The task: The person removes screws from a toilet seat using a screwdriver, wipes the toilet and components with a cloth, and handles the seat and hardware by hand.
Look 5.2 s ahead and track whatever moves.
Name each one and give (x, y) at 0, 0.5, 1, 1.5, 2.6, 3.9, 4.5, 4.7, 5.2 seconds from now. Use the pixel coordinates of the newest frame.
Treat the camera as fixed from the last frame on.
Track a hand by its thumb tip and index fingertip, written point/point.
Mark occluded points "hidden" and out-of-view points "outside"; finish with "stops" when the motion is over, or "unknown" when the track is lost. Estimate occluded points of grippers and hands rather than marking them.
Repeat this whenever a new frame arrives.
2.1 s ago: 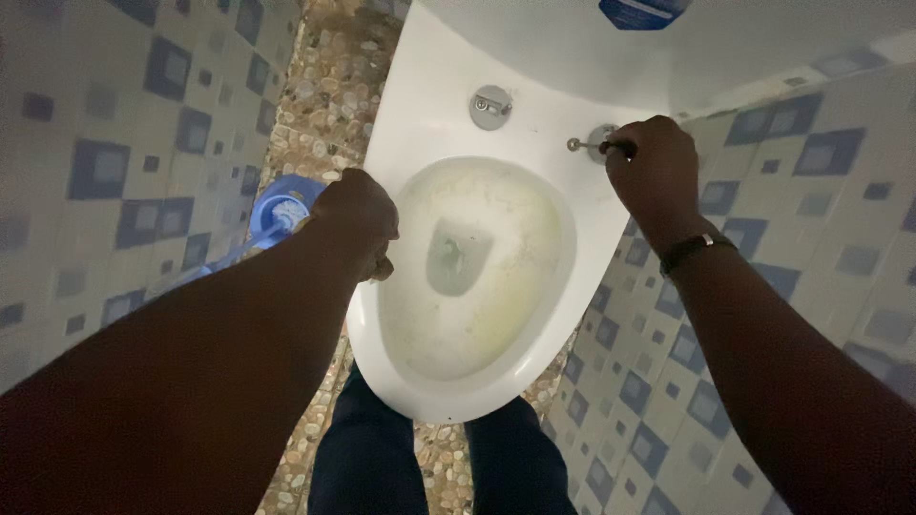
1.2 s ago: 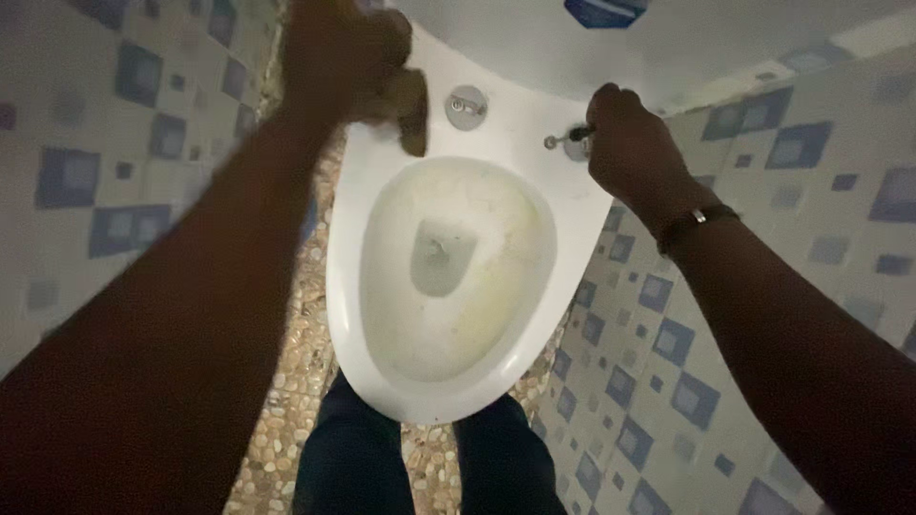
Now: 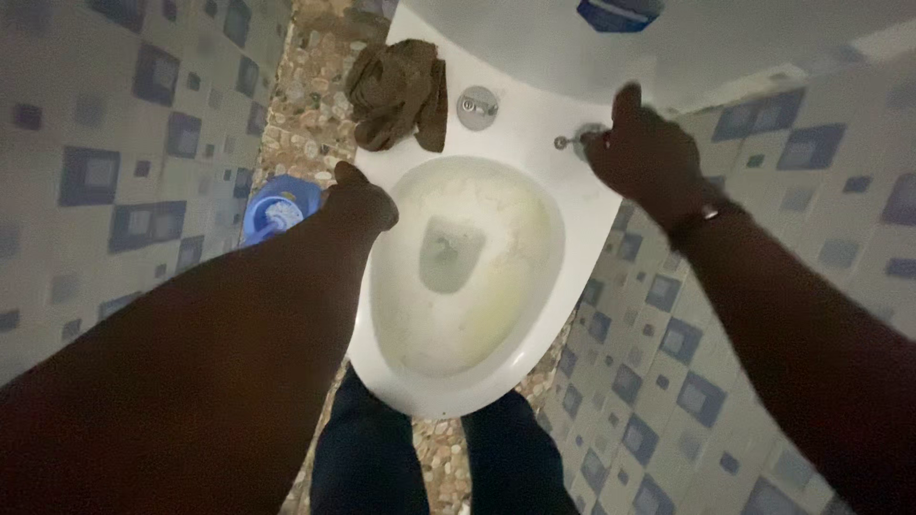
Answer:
small dark-handled screwdriver: (587, 139) (583, 141) (583, 140) (586, 141) (588, 141) (592, 138) (587, 142) (575, 111) (488, 96)
right hand: (593, 139)/(634, 100) (592, 135)/(608, 121) (588, 140)/(608, 120) (594, 125)/(621, 118) (605, 121)/(628, 136) (589, 132)/(597, 150) (601, 123)/(617, 150) (584, 104)/(595, 118) (488, 84)/(505, 86)

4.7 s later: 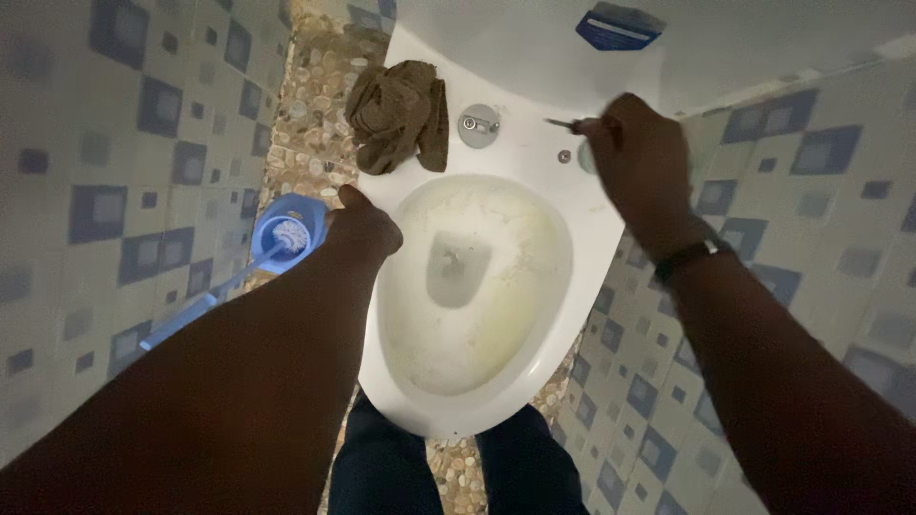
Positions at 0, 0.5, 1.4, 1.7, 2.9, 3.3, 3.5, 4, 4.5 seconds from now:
small dark-handled screwdriver: (578, 126) (489, 114) hidden hidden hidden hidden (474, 109) hidden hidden
left hand: (385, 235)/(345, 193) (383, 234)/(341, 199) (385, 235)/(344, 197) (382, 231)/(342, 195) (388, 237)/(343, 184) (390, 236)/(338, 186) (386, 237)/(337, 190) (386, 239)/(327, 182) (397, 96)/(385, 91)
right hand: (587, 119)/(599, 132) (488, 102)/(506, 104) (471, 113)/(487, 122) (464, 114)/(472, 95) (471, 119)/(444, 110) (464, 110)/(466, 108) (469, 99)/(483, 103) (467, 118)/(465, 120) (452, 126)/(453, 100)

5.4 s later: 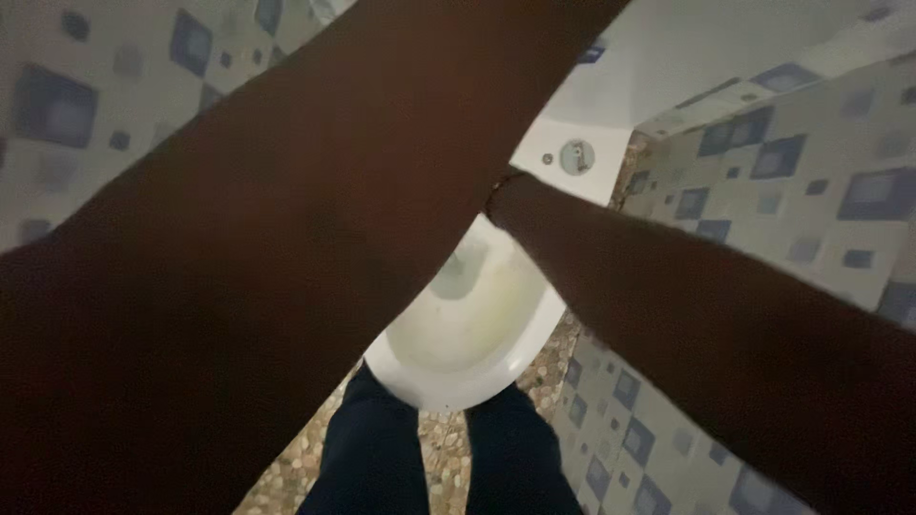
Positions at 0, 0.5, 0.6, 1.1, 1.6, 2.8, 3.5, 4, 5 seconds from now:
right hand: (436, 166)/(435, 152) (456, 137)/(460, 129) (461, 116)/(466, 109) (470, 114)/(485, 106) (470, 122)/(467, 104) (477, 118)/(468, 107) (461, 112)/(465, 86) (454, 115)/(475, 90) (493, 111)/(486, 93)

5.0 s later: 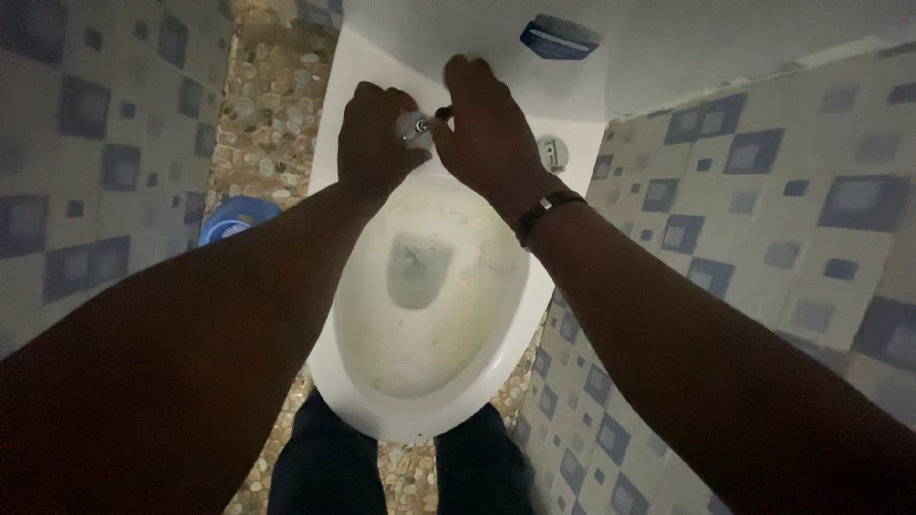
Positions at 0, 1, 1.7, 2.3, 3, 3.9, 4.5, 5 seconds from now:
small dark-handled screwdriver: (444, 113) hidden hidden hidden hidden (510, 206) (506, 219) (476, 122)
left hand: (428, 161)/(412, 113) (431, 109)/(412, 116) (444, 108)/(413, 105) (442, 122)/(414, 101) (435, 118)/(416, 104) (416, 120)/(412, 111) (417, 135)/(400, 136) (419, 126)/(408, 131)
right hand: (456, 110)/(446, 89) (425, 102)/(434, 80) (428, 107)/(431, 84) (422, 114)/(416, 79) (416, 120)/(411, 72) (516, 197)/(523, 202) (504, 214)/(524, 210) (485, 103)/(496, 105)

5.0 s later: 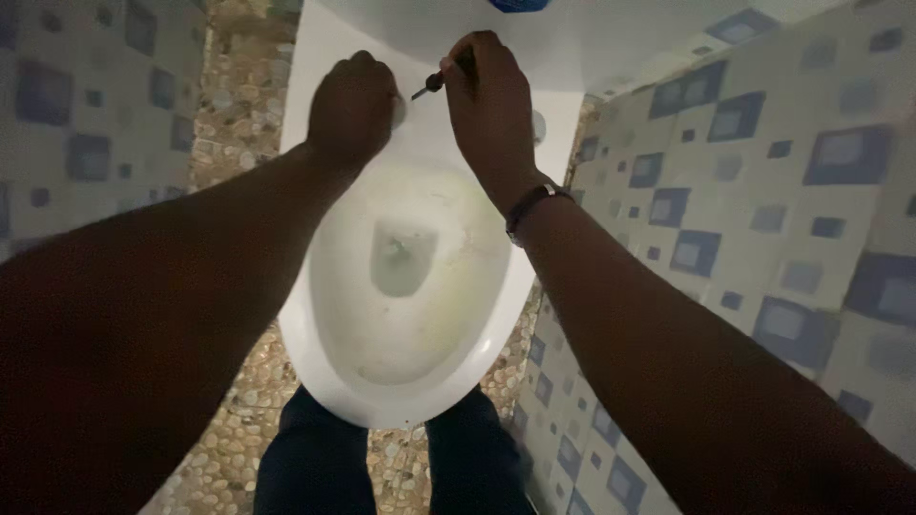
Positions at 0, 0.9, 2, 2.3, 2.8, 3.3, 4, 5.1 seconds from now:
small dark-handled screwdriver: (437, 82) (412, 84) (398, 91) (393, 92) (392, 92) (389, 96) (388, 90) (409, 82)
left hand: (388, 98)/(376, 104) (390, 93)/(376, 99) (392, 134)/(373, 87) stops
right hand: (445, 61)/(457, 62) (413, 77)/(422, 70) (398, 66)/(409, 47) (400, 65)/(408, 40) (397, 71)/(383, 49) (394, 76)/(391, 28) (395, 74)/(353, 63) (404, 58)/(437, 63)

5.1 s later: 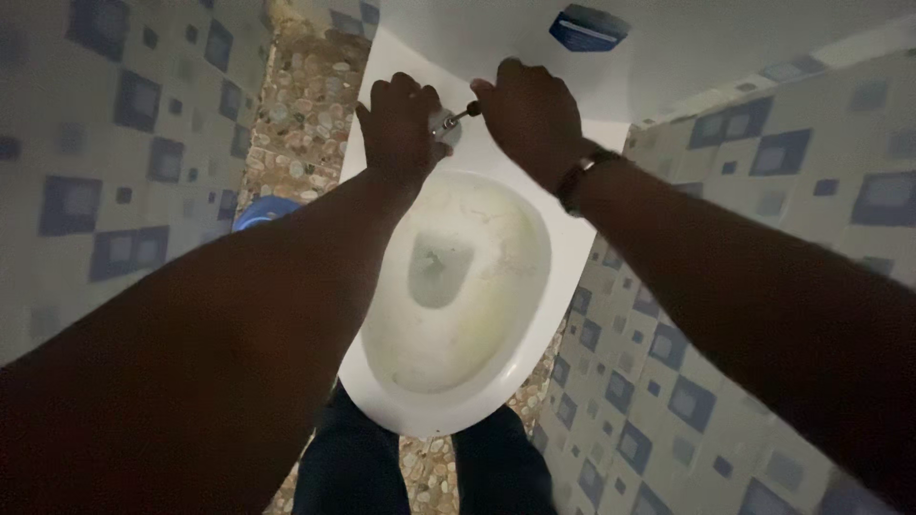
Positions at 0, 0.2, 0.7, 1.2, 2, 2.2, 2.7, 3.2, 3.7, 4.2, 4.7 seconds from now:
small dark-handled screwdriver: (472, 109) (466, 112) (453, 118) (457, 114) (461, 108) (458, 113) (453, 117) stops
right hand: (472, 86)/(500, 92) (446, 112)/(435, 100) (477, 109)/(477, 103) (461, 105)/(482, 99) (453, 101)/(473, 97) (449, 102)/(476, 97) (475, 112)/(475, 92) (463, 104)/(432, 85) (463, 117)/(455, 77) (465, 105)/(454, 84) (460, 106)/(430, 101)

